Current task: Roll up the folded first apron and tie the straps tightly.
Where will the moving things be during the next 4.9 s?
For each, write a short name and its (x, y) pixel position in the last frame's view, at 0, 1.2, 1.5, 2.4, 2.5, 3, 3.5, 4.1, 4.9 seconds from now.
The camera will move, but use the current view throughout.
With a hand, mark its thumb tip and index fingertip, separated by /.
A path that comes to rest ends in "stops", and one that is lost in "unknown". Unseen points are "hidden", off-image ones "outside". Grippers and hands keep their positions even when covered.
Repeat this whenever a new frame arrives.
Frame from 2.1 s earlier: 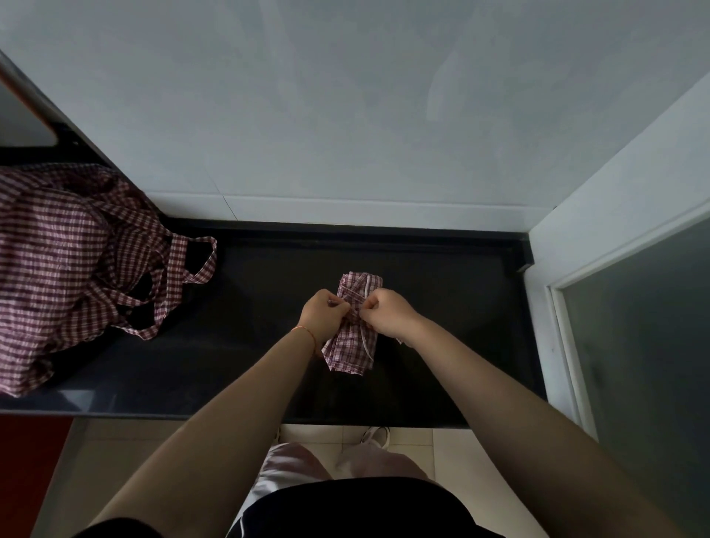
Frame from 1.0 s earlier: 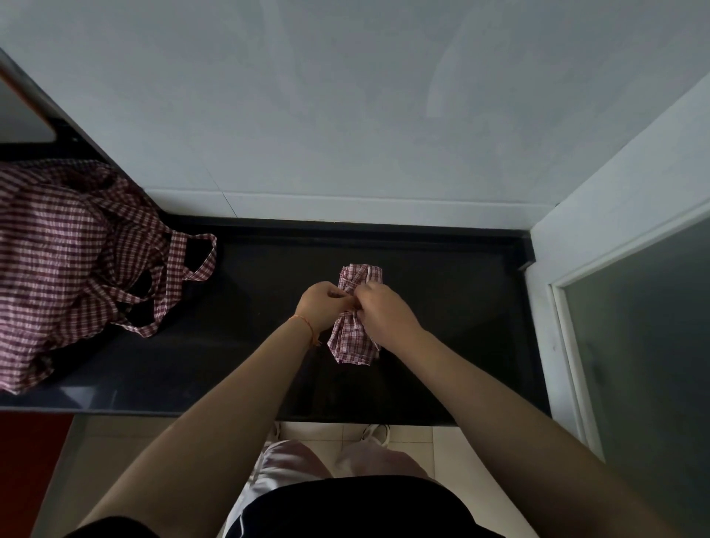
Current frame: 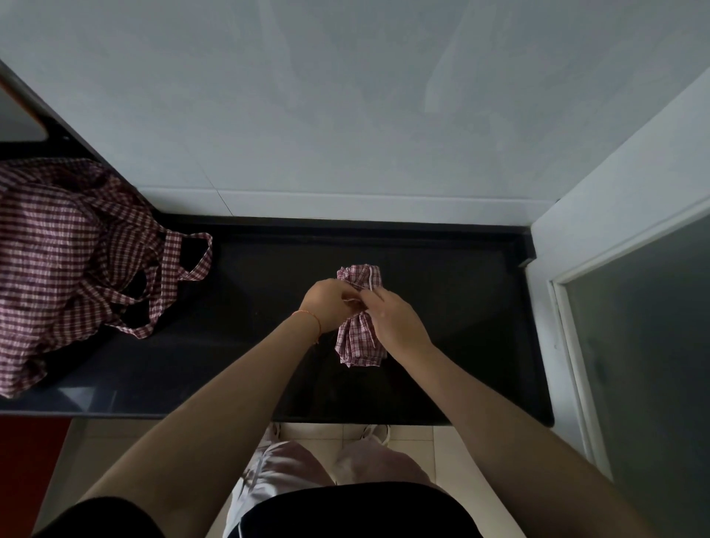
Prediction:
left hand: (360, 299)/(364, 300) (351, 308)/(346, 304) (358, 284)/(350, 282) unknown
right hand: (366, 310)/(358, 299) (378, 312)/(381, 315) (373, 284)/(377, 288) unknown

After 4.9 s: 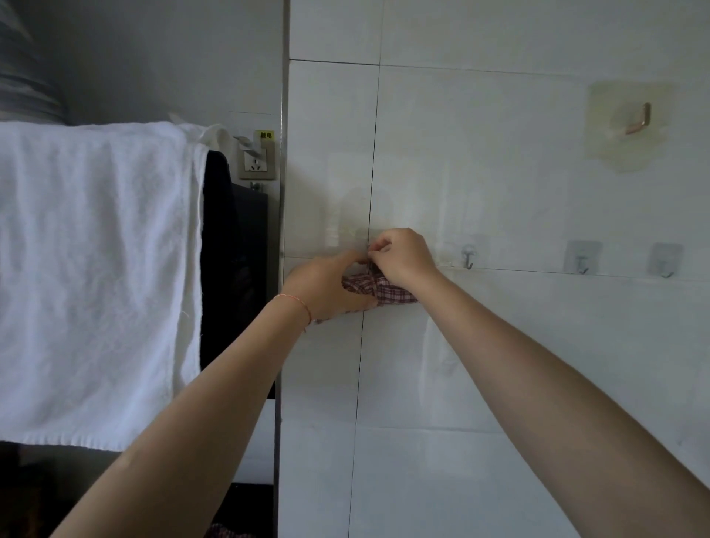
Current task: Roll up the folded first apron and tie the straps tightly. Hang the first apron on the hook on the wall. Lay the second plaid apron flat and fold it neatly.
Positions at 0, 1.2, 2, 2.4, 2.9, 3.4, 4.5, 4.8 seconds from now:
rolled red plaid apron: (362, 284) (365, 299) stops
left hand: (376, 295)/(371, 253) (333, 291)/(300, 275) outside outside outside (476, 487)/(479, 486) (502, 407)/(509, 408) (504, 417)/(516, 421)
right hand: (369, 252)/(366, 254) (451, 286)/(432, 296) outside outside (286, 534)/(293, 535) (521, 475)/(539, 498) (554, 436)/(553, 415) (511, 458)/(520, 444)

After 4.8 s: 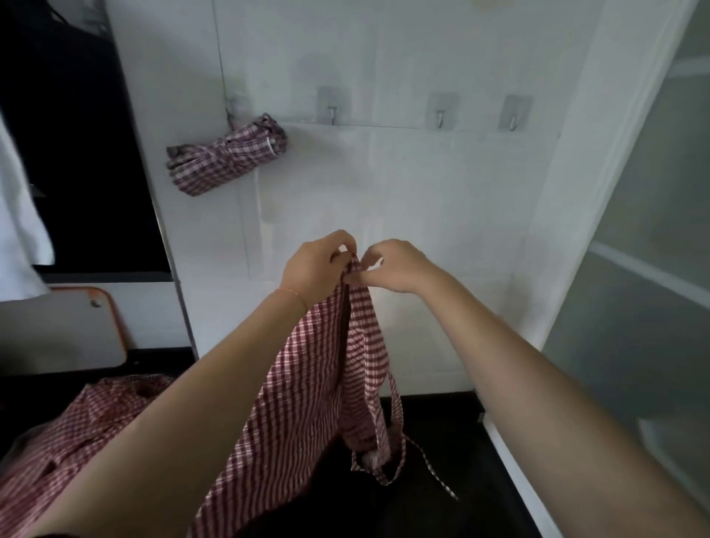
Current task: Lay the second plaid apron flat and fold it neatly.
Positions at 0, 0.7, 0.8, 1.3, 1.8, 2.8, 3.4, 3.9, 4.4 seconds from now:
red plaid apron with pocket: (311, 388) (348, 367) (341, 359) (359, 361) (359, 347) (347, 492) (349, 491) (349, 483) (343, 481)
left hand: (344, 251)/(353, 253) (309, 276)/(301, 282) (311, 266)/(298, 274) (277, 246)/(281, 244) (269, 253)/(268, 271) (305, 438)/(288, 396) (308, 497)/(298, 452) outside/(308, 479) outside/(317, 528)
right hand: (342, 278)/(360, 272) (426, 256)/(420, 262) (432, 256)/(430, 261) (453, 261)/(451, 274) (447, 263)/(448, 274) (382, 423)/(382, 397) (372, 496)/(374, 443) outside/(350, 508) (361, 503)/(359, 502)

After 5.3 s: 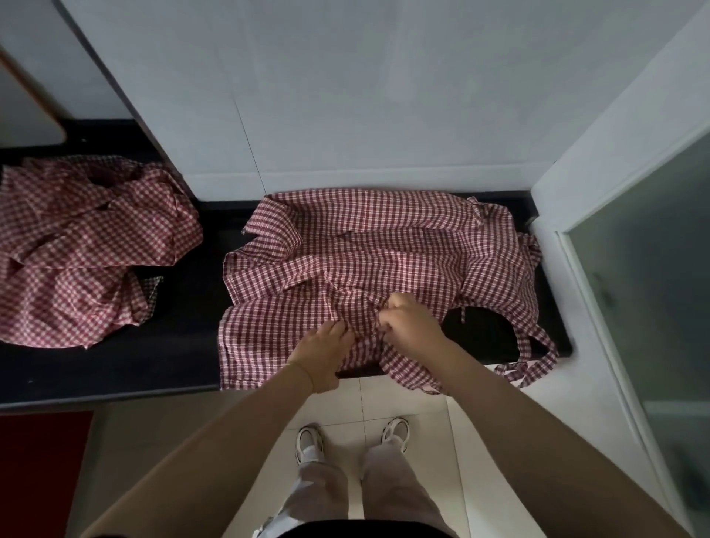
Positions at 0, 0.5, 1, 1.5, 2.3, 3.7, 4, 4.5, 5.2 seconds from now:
red plaid apron with pocket: (377, 283) (382, 261) (378, 256) (369, 243) (401, 341) (365, 287) (354, 289) (354, 307) (368, 306)
left hand: (337, 370)/(347, 337) (338, 271)/(344, 273) (304, 251)/(307, 234) (258, 197)/(272, 206) (316, 275)/(299, 280) (295, 258)/(290, 267) (318, 258)/(304, 236) (321, 289)/(318, 240) (399, 307)/(385, 246)
right hand: (389, 329)/(389, 331) (358, 315)/(372, 291) (464, 218)/(462, 220) (430, 169)/(460, 157) (482, 261)/(490, 260) (407, 251)/(409, 242) (368, 245)/(373, 220) (394, 269)/(403, 254) (488, 281)/(501, 264)

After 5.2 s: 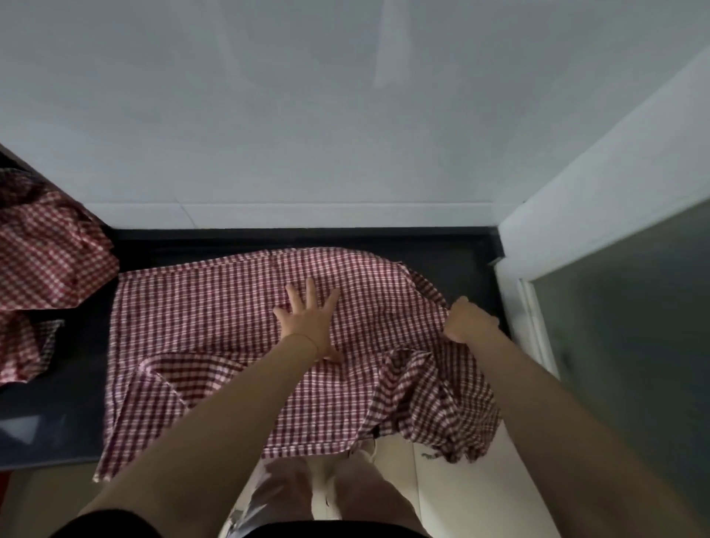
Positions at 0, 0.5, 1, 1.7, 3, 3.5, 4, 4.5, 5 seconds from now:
red plaid apron with pocket: (311, 355) (317, 352) (319, 351) (299, 342) (293, 350) (296, 347) (312, 345) (302, 342) (301, 343)
left hand: (344, 359)/(334, 286) (353, 330)/(332, 283) (351, 339)/(332, 281) (344, 333)/(325, 278) (430, 305)/(429, 308) (389, 282)/(384, 284) (423, 316)/(414, 322) (398, 327)/(390, 322) (390, 352)/(388, 313)
right hand: (445, 330)/(461, 309) (426, 287)/(425, 272) (436, 250)/(449, 253) (455, 246)/(453, 289) (462, 314)/(456, 304) (502, 308)/(505, 320) (550, 276)/(553, 258) (486, 356)/(489, 349) (468, 358)/(474, 340)

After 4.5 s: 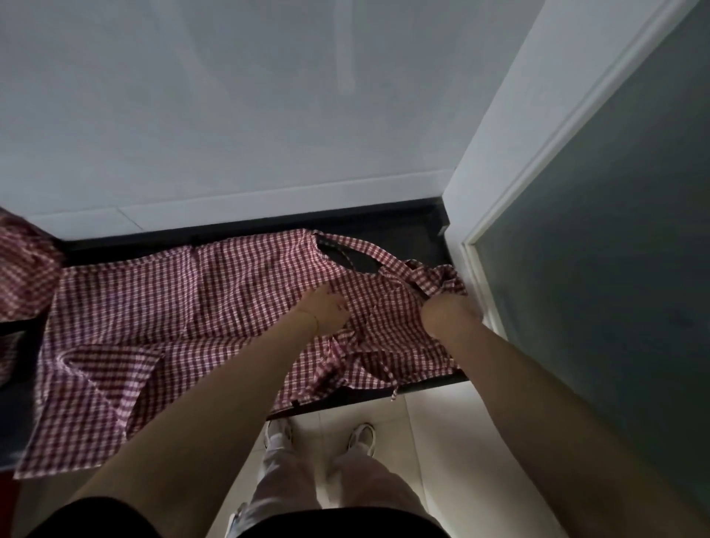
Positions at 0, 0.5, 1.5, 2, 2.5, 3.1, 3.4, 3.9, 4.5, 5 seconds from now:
red plaid apron with pocket: (250, 327) (250, 329) (280, 329) (249, 329) (254, 335) (229, 335) (230, 331) (250, 353) (249, 345) (248, 341)
left hand: (344, 303)/(342, 300) (339, 328)/(338, 292) (232, 309)/(221, 281) (165, 314)/(165, 313) (171, 364)/(180, 353) (111, 279)/(100, 287) (96, 270)/(99, 278) (141, 298)/(133, 298) (93, 300)/(96, 296) (154, 289)/(156, 273)
right hand: (434, 321)/(441, 315) (418, 325)/(426, 309) (329, 300)/(341, 267) (249, 291)/(250, 279) (201, 337)/(220, 332) (268, 314)/(277, 306) (235, 248)/(242, 253) (251, 275)/(260, 280) (238, 261)/(252, 251) (243, 268)/(257, 259)

